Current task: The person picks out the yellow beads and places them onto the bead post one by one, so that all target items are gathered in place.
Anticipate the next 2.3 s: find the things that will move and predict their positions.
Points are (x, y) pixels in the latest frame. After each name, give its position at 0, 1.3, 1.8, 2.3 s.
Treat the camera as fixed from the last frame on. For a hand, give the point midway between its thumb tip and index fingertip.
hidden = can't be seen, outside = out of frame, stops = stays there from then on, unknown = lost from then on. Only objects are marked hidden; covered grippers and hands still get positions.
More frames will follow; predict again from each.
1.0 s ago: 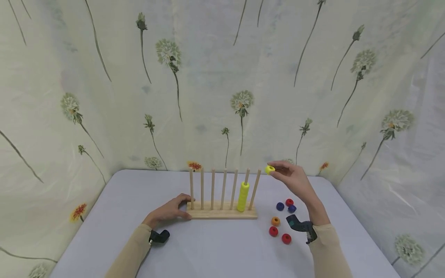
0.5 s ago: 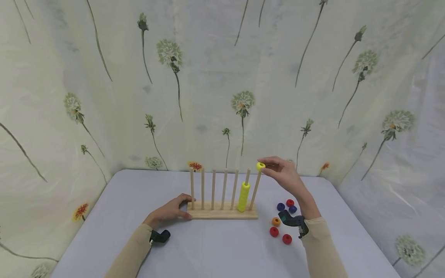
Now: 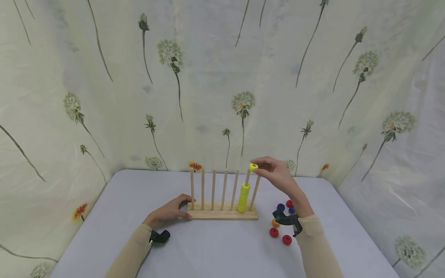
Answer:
yellow bead: (253, 167) (246, 183) stops

